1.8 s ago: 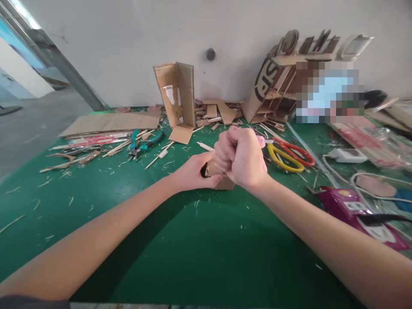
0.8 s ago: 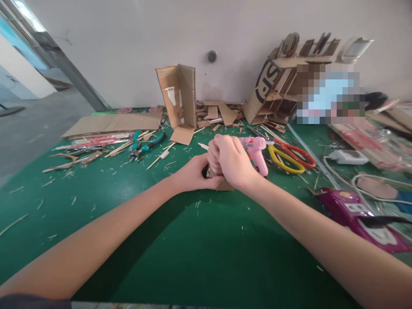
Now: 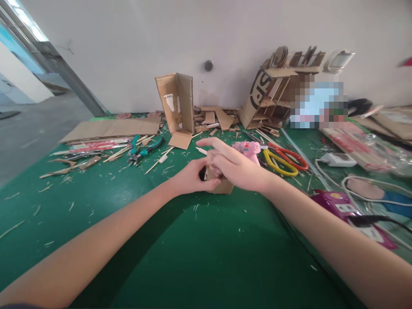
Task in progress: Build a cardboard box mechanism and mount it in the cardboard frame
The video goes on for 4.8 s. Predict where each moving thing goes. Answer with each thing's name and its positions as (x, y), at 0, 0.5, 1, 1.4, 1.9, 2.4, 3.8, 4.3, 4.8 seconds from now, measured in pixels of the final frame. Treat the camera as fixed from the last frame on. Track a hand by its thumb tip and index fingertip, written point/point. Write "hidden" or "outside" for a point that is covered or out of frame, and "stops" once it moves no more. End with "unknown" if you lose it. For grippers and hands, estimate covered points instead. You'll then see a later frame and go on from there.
small cardboard box with holes: (220, 181) (218, 178) (205, 182) (209, 184) (228, 177) (228, 180) (227, 181) (224, 181) (218, 170)
thin wooden stick: hidden hidden (206, 156) (219, 149) (238, 162) hidden hidden hidden (218, 159)
left hand: (220, 183)/(218, 172) (218, 173)/(217, 155) (210, 146)/(209, 166) (211, 168)/(220, 168) (227, 188)/(226, 163) (227, 189)/(228, 166) (226, 189)/(228, 171) (226, 188)/(225, 172) (212, 169)/(217, 154)
right hand: (213, 156)/(198, 147) (208, 153)/(218, 165) (204, 140)/(205, 156) (226, 112)/(238, 137) (242, 95)/(253, 136) (224, 131)/(242, 151) (225, 139)/(242, 151) (219, 156)/(232, 170) (214, 137)/(221, 155)

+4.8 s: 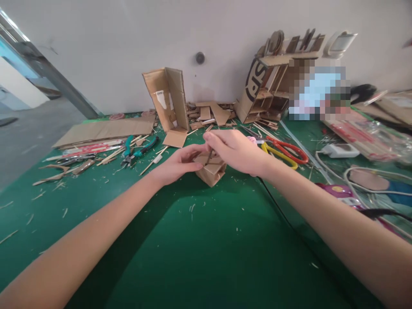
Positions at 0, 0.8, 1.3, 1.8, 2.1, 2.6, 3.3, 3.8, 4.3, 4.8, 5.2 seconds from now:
small cardboard box with holes: (211, 169) (211, 172) (211, 174) (210, 172) (212, 167) (200, 160) (194, 159) (189, 160) (187, 161) (198, 149) (196, 148)
thin wooden stick: (209, 157) (205, 156) (203, 155) (200, 154) (199, 154) (197, 153) (184, 162) (188, 152) (186, 154) (202, 146) (202, 148)
left hand: (205, 168)/(210, 152) (207, 183)/(212, 158) (208, 188)/(212, 164) (204, 187)/(214, 154) (205, 182)/(212, 141) (189, 142)/(203, 141) (180, 139)/(199, 142) (164, 132)/(199, 145) (163, 133)/(202, 148) (169, 129)/(200, 143) (184, 152)/(202, 145)
right hand: (204, 134)/(212, 153) (203, 138)/(208, 150) (200, 138)/(203, 150) (202, 144)/(207, 153) (207, 138)/(206, 146) (208, 134)/(208, 142) (204, 137)/(207, 145) (206, 134)/(212, 148) (203, 138)/(210, 151) (216, 153)/(218, 169) (216, 157)/(217, 177)

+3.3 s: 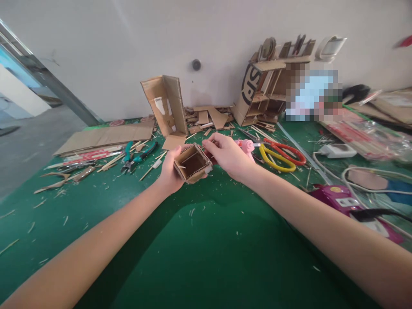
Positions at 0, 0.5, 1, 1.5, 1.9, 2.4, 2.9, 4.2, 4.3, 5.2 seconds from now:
small cardboard box with holes: (192, 164) (187, 165) (186, 166) (197, 154) (194, 153) (197, 154) (199, 157) (198, 155) (199, 155) (202, 158)
thin wooden stick: (183, 167) (187, 157) (184, 159) (200, 150) (200, 152) (204, 154) (203, 155) (201, 152) (202, 151) (205, 154)
left hand: (179, 144)/(197, 147) (163, 138)/(198, 150) (162, 139)/(200, 153) (168, 136)/(198, 148) (183, 158)/(201, 150) (185, 152)/(197, 144) (185, 150)/(198, 147) (190, 156)/(200, 148) (192, 159)/(202, 147) (198, 164)/(201, 150)
right hand: (202, 142)/(206, 150) (204, 140)/(210, 153) (200, 143)/(208, 156) (215, 158)/(217, 173) (214, 162)/(215, 181) (213, 164)/(216, 182) (213, 167)/(217, 178) (216, 160)/(220, 176) (219, 158)/(223, 172) (217, 163)/(225, 172)

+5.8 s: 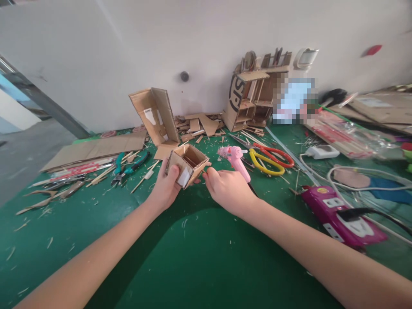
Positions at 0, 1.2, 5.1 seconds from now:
left hand: (178, 164)/(186, 154) (195, 186)/(178, 163) unknown

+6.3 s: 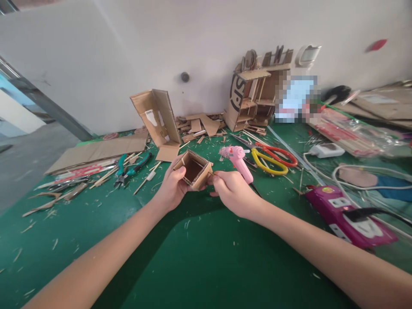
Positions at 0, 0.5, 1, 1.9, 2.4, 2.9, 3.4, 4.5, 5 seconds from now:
right hand: (214, 177)/(210, 192) (211, 173)/(215, 184) (212, 173)/(216, 188) (213, 174)/(222, 186) (213, 174)/(221, 186) (212, 173)/(219, 186) (210, 173)/(216, 185) (205, 180)/(198, 165) (204, 176)/(203, 171)

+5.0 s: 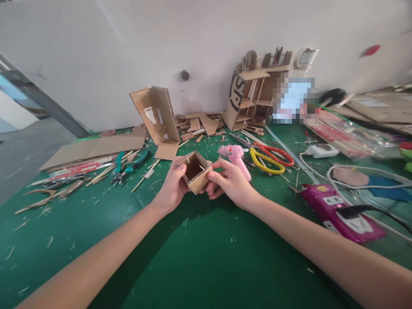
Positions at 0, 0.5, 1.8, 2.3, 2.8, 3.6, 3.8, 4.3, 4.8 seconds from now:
small cardboard box with holes: (195, 172) (192, 168) (193, 180) (192, 180) (191, 174) (192, 159) (172, 145) (180, 166) (190, 179)
thin wooden stick: hidden hidden hidden hidden (184, 166) (194, 154) (202, 157) (214, 198) (208, 205)
right hand: (204, 174)/(202, 169) (204, 172)/(201, 165) (204, 182)/(196, 166) (206, 188)/(195, 164) (197, 186)/(195, 161) (207, 166)/(210, 169) (212, 169)/(215, 171) (212, 165)/(207, 170) (227, 204)/(221, 213)

